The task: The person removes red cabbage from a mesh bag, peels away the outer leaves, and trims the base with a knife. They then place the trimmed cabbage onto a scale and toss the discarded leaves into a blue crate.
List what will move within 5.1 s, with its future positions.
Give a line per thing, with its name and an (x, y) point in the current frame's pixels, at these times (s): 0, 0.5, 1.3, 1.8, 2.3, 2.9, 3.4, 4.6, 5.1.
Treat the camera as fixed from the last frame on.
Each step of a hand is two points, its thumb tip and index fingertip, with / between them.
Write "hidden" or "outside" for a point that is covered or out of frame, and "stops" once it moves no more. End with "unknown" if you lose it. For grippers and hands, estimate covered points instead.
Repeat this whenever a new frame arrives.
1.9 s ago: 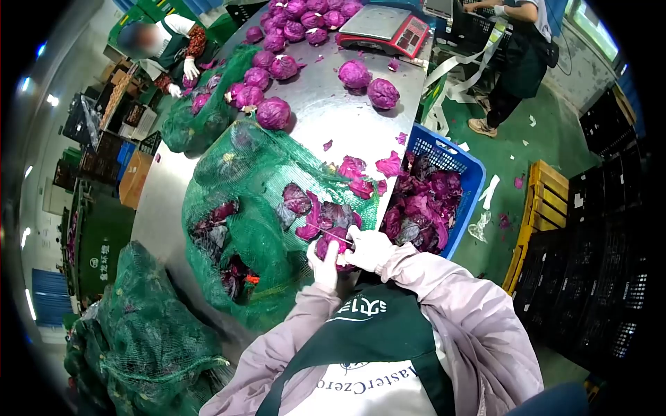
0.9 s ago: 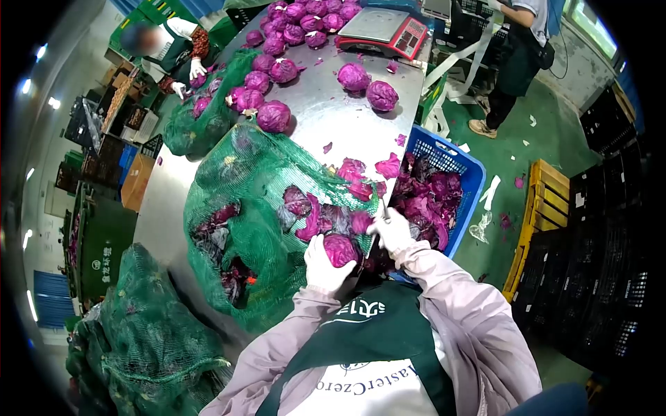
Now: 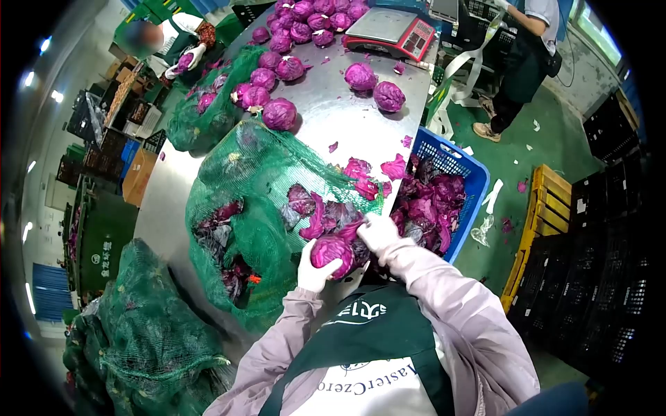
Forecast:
red cabbage head: (332, 256) (364, 256) (379, 268) (367, 272) (328, 257) (318, 270) (360, 306) (309, 180) (284, 61)
curved knife: (357, 213) (358, 234) (368, 243) (346, 244) (394, 243) (403, 228) (354, 228) (372, 200) (361, 224)
left hand: (340, 263)/(316, 241) (360, 278)/(336, 232) (344, 281)/(329, 238) (323, 256)/(333, 235) (295, 237)/(322, 234) (293, 245)/(319, 237) (298, 272)/(345, 253) (259, 252)/(257, 245) (228, 293)/(198, 279)
right hand: (364, 224)/(367, 223) (368, 251)/(366, 243) (368, 260)/(366, 244) (362, 270)/(359, 252) (395, 265)/(399, 258) (399, 240)/(400, 226) (357, 269)/(348, 250) (365, 174)/(359, 176) (363, 243)/(367, 236)

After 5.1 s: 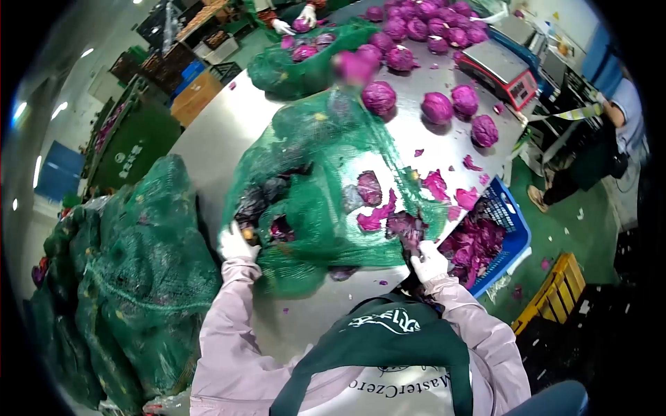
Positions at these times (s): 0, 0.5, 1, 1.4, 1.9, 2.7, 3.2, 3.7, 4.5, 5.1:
red cabbage head: (250, 229) (240, 241) (342, 223) (405, 263) (393, 260) (421, 260) (422, 255) (423, 262) (406, 241) (381, 253)
curved knife: (419, 237) (464, 276) (425, 231) (437, 261) (430, 252) (428, 263) (431, 259) (427, 259) (416, 233) (483, 226)
left hand: (257, 248)/(232, 222) (239, 239)/(231, 234) (337, 253)/(319, 189) (397, 293)/(400, 238) (396, 252)/(387, 213) (426, 281)/(414, 236) (431, 270)/(416, 233) (429, 277)/(416, 242) (410, 250)/(396, 220) (373, 260)/(350, 235)
right hand: (413, 255)/(420, 250) (447, 285)/(451, 286) (415, 261)/(415, 242) (427, 276)/(425, 269) (424, 270)/(423, 262) (432, 287)/(435, 285) (436, 271)/(435, 273) (428, 272)/(429, 270) (419, 244)/(426, 226) (477, 231)/(495, 225)

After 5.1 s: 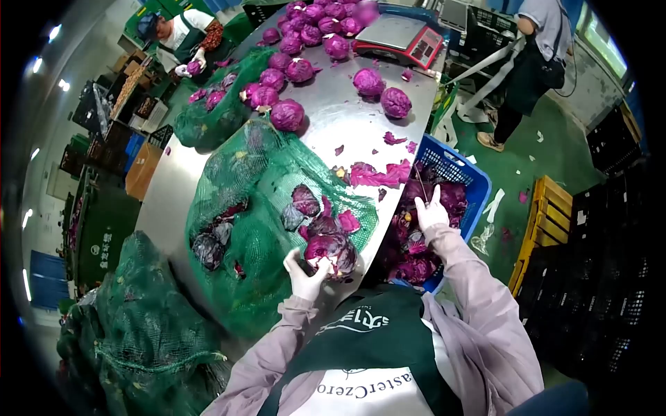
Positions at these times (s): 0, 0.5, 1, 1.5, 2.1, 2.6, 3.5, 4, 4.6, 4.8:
red cabbage head: (330, 255) (345, 242) (324, 261) (337, 254) (332, 256) (345, 243) (329, 260) (324, 257) (334, 252) (319, 264)
curved knife: (424, 191) (353, 221) (397, 204) (360, 220) (329, 242) (361, 211) (364, 205) (421, 189) (349, 217) (382, 215)
left hand: (325, 264)/(295, 249) (350, 239)/(327, 223) (324, 273)/(300, 261) (340, 263)/(325, 232) (337, 257)/(310, 235) (347, 258)/(332, 227) (336, 275)/(305, 252) (326, 256)/(300, 248) (335, 252)/(318, 236) (315, 276)/(299, 258)
right hand: (418, 199)/(437, 185) (356, 231)/(359, 226) (381, 217)/(394, 200) (361, 225)/(364, 219) (340, 249)/(339, 230) (358, 217)/(361, 225) (358, 227)/(364, 223) (414, 195)/(428, 179) (348, 225)/(357, 225) (373, 222)/(380, 223)

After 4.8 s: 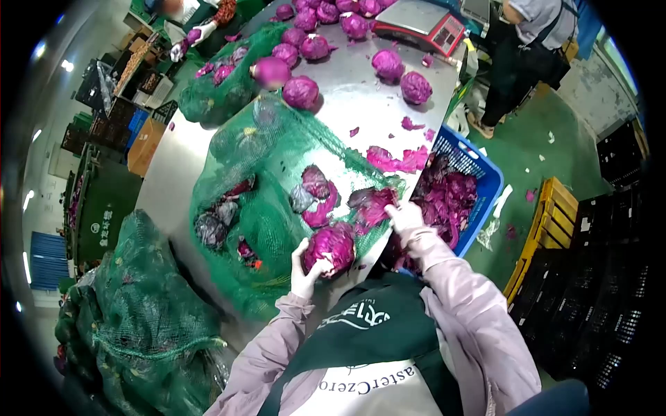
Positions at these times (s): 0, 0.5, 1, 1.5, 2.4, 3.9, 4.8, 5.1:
red cabbage head: (329, 251) (338, 243) (331, 247) (342, 243) (341, 241) (357, 235) (366, 246) (364, 250)
curved knife: (395, 203) (355, 214) (411, 206) (338, 215) (355, 215) (416, 208) (371, 220) (395, 211)
left hand: (324, 264)/(307, 243) (337, 248)/(317, 229) (321, 255)/(306, 231) (354, 261)/(337, 227) (323, 226)/(319, 222) (335, 232)/(334, 223) (355, 243)/(352, 222) (344, 242)/(347, 228)
right hand: (386, 209)/(393, 211) (355, 240)/(363, 224) (401, 222)/(414, 210) (344, 242)/(351, 230) (352, 244)/(360, 222) (416, 216)/(417, 202) (386, 231)/(387, 223) (404, 215)/(405, 210)

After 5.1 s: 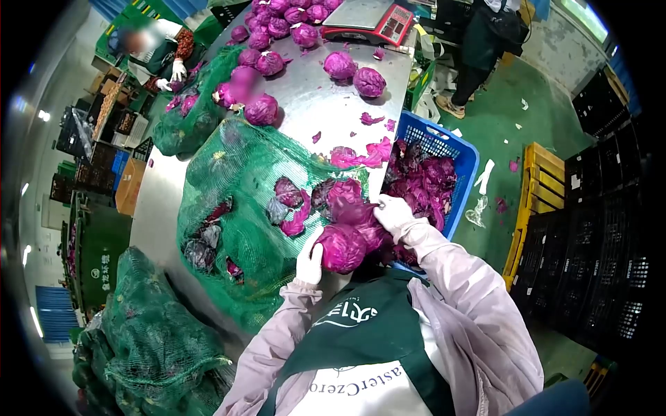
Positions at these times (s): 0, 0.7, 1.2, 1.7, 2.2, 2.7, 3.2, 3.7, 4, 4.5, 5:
red cabbage head: (341, 249) (328, 239) (328, 236) (332, 227) (325, 239) (330, 240) (331, 234) (345, 223) (348, 228) (334, 231) (336, 232)
curved knife: (366, 205) (343, 222) (340, 214) (329, 201) (343, 211) (416, 203) (367, 208) (336, 213) (352, 196) (362, 223) (343, 213)
left hand: (320, 244)/(322, 230) (307, 241)/(305, 234) (313, 238)/(306, 222) (326, 218)/(317, 205) (320, 246)/(297, 234) (344, 259)/(301, 226) (337, 249)/(314, 215) (361, 238)/(329, 208) (360, 246)/(325, 212) (350, 246)/(313, 222) (349, 244)/(314, 222)
right hand: (376, 207)/(377, 203) (352, 243)/(347, 224) (349, 235)/(349, 216) (346, 218)/(339, 207) (349, 227)/(358, 224) (405, 204)/(420, 183) (371, 220)/(369, 219) (353, 230)/(356, 206) (354, 210)/(363, 198) (349, 240)/(366, 202) (350, 225)/(351, 205)

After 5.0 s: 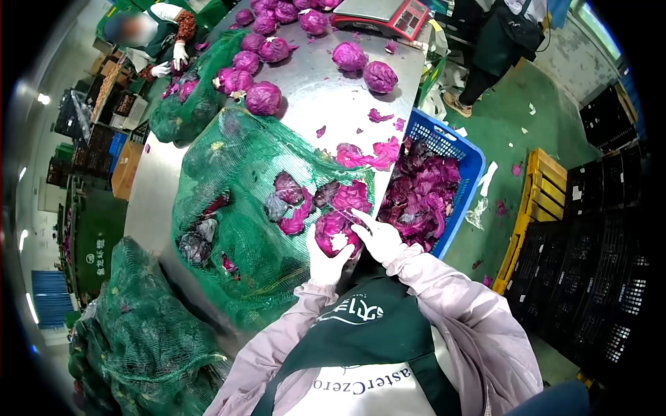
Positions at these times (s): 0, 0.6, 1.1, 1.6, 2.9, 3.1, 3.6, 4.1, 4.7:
red cabbage head: (337, 235) (343, 244) (331, 252) (337, 245) (349, 239) (349, 238) (358, 246) stops
curved knife: (346, 216) (390, 200) (342, 225) (339, 226) (338, 226) (338, 223) (346, 224) (384, 217) (393, 218)
left hand: (351, 248)/(315, 223) (349, 272)/(322, 227) (340, 257)/(310, 238) (350, 265)/(321, 227) (364, 258)/(331, 220) (364, 260)/(333, 219) (368, 270)/(345, 226) (364, 279)/(344, 237) (362, 277)/(332, 235)
right hand: (353, 230)/(354, 208) (379, 209)/(390, 186) (343, 236)/(356, 233) (355, 244)/(347, 228) (350, 245)/(349, 219) (354, 235)/(353, 216) (351, 242)/(356, 217) (379, 227)/(384, 205) (385, 228)/(391, 203)

